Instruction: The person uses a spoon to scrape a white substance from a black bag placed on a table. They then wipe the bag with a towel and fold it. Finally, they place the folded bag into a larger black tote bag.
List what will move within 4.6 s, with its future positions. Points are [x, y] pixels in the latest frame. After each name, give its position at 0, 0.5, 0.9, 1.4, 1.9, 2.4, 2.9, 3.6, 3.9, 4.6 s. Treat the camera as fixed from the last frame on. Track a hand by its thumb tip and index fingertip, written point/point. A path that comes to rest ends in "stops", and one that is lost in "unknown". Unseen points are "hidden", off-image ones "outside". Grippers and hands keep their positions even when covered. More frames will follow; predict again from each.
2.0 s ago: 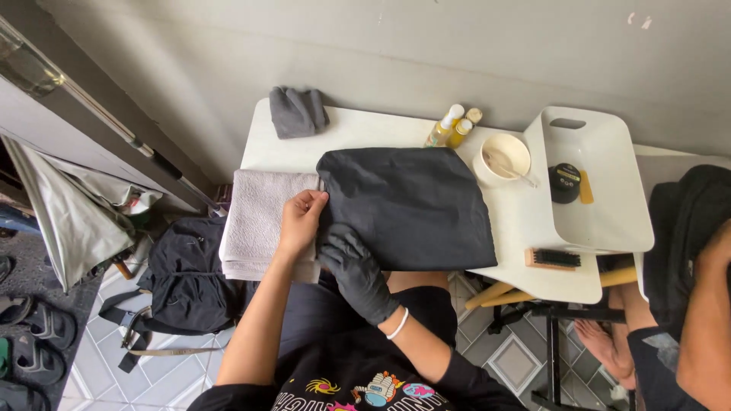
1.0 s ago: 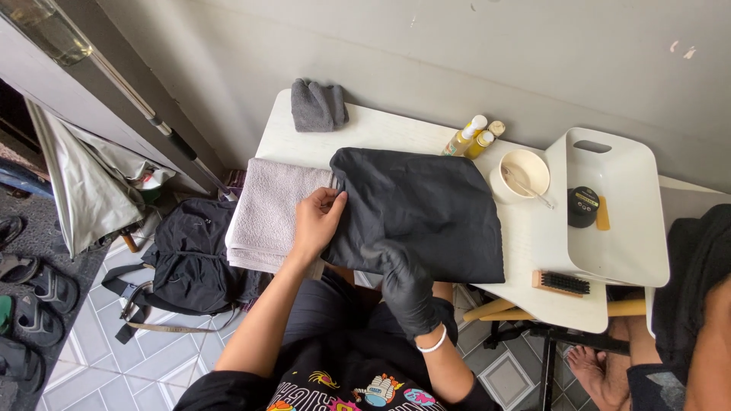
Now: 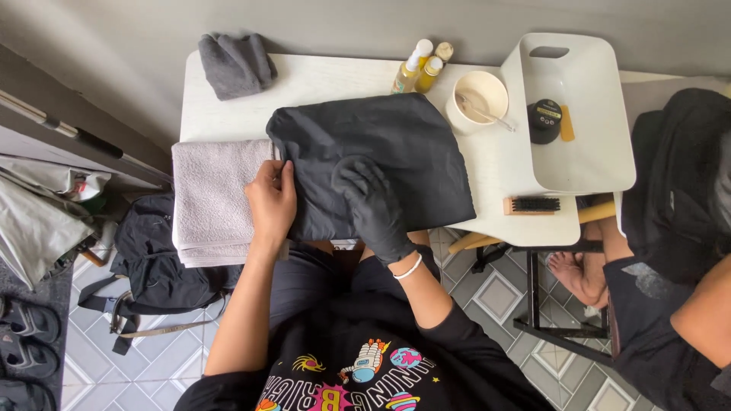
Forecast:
black tote bag: [370, 167] [370, 167] [371, 165] [381, 169] [374, 177] [422, 234] [375, 195] [370, 197] stops
round dark sponge pad: [353, 176] [394, 206] [389, 202] [467, 244] [500, 239] [548, 233] [443, 161] hidden hidden [419, 174]
left hand: [284, 166]/[287, 171] [289, 163]/[269, 152] [305, 166]/[298, 155] [341, 253]/[314, 181] [296, 237]/[318, 216] [303, 200]/[304, 191] [339, 184]/[330, 166] [320, 190]/[298, 147] [323, 186]/[296, 145] [324, 185]/[298, 142]
right hand: [341, 192]/[335, 178] [390, 210]/[392, 192] [384, 223]/[376, 206] [445, 239]/[480, 212] [463, 235]/[457, 224] [556, 200]/[572, 186] [442, 155]/[461, 132] [314, 181]/[309, 158] [340, 183]/[335, 166] [404, 184]/[428, 149]

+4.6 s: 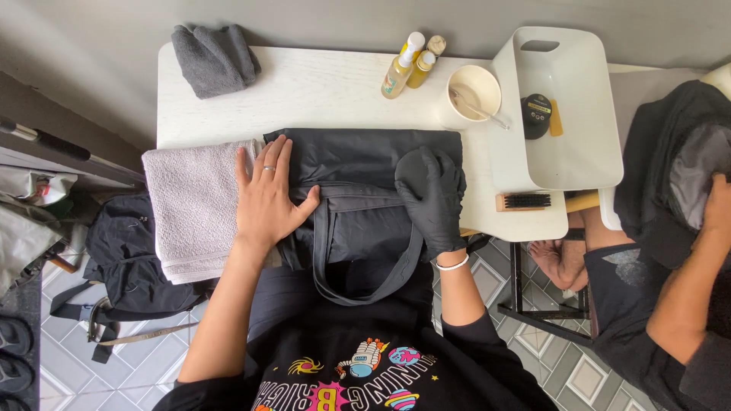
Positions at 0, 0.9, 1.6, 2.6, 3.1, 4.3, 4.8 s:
black tote bag: [365, 200] [366, 197] [366, 197] [378, 204] [380, 204] [373, 198] [373, 198]
round dark sponge pad: [415, 171] [385, 151] [347, 169] [356, 161] [361, 157] [370, 161] [369, 154]
left hand: [319, 187]/[289, 142] [319, 189]/[277, 136] [318, 187]/[298, 145] [326, 185]/[300, 147] [327, 185]/[301, 147] [295, 188]/[315, 158] [324, 183]/[310, 140]
right hand: [399, 182]/[423, 146] [376, 158]/[373, 141] [343, 179]/[332, 164] [447, 159]/[445, 138] [353, 167]/[342, 148] [373, 175]/[355, 156] [362, 166]/[358, 144]

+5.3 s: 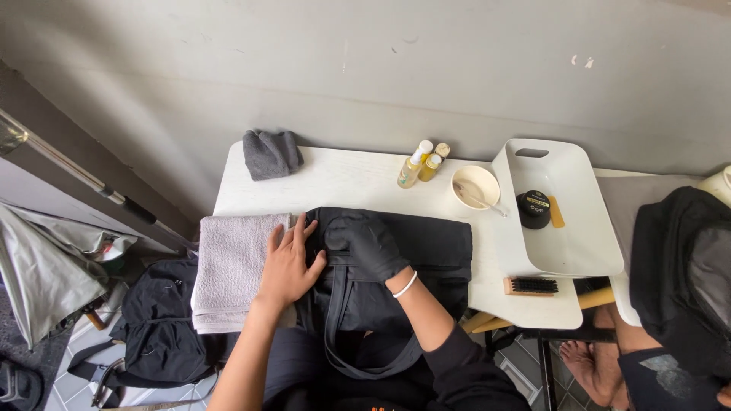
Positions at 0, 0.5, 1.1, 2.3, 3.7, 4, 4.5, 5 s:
round dark sponge pad: hidden hidden [366, 234] [396, 257] [382, 238] hidden hidden hidden
left hand: [324, 253]/[306, 214] [322, 257]/[298, 210] [322, 253]/[326, 232] [320, 252]/[327, 231] [335, 260]/[322, 243] [338, 262]/[316, 256] stops
right hand: [344, 232]/[333, 222] [327, 225]/[328, 207] [365, 238]/[361, 226] [400, 265]/[390, 245] [377, 246]/[369, 227] [328, 241]/[324, 225] [320, 210]/[321, 191] [323, 234]/[326, 210]

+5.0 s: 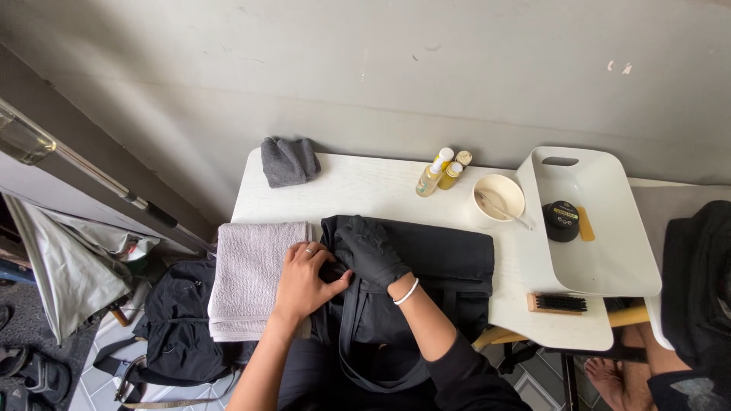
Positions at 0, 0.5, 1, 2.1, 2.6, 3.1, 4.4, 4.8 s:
right hand: [336, 244]/[339, 219] [327, 219]/[332, 196] [319, 229]/[322, 205] [319, 203]/[334, 205] [331, 225]/[340, 211] [326, 195]/[341, 202] [306, 214]/[314, 203] [306, 208]/[315, 202]

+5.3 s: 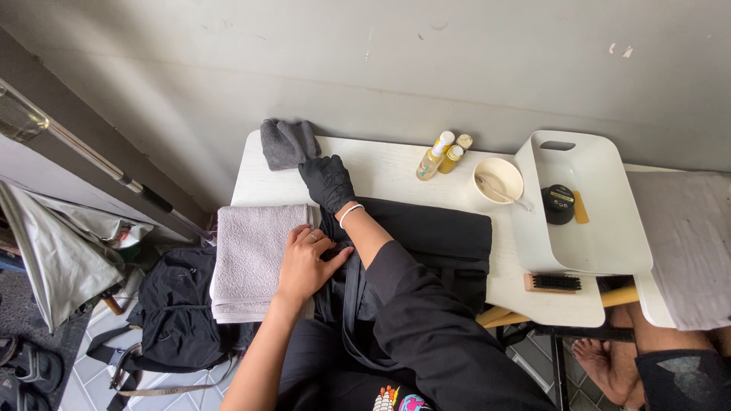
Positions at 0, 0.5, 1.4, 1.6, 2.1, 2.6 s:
left hand: [351, 248]/[333, 249] [349, 248]/[334, 244] [350, 244]/[337, 247] [350, 245]/[336, 247] [350, 248]/[335, 248] [349, 246]/[347, 242]
right hand: [307, 179]/[311, 173] [332, 205]/[336, 205] [328, 200]/[342, 202] [327, 183]/[338, 190] [325, 163]/[339, 173] [359, 214]/[366, 202]

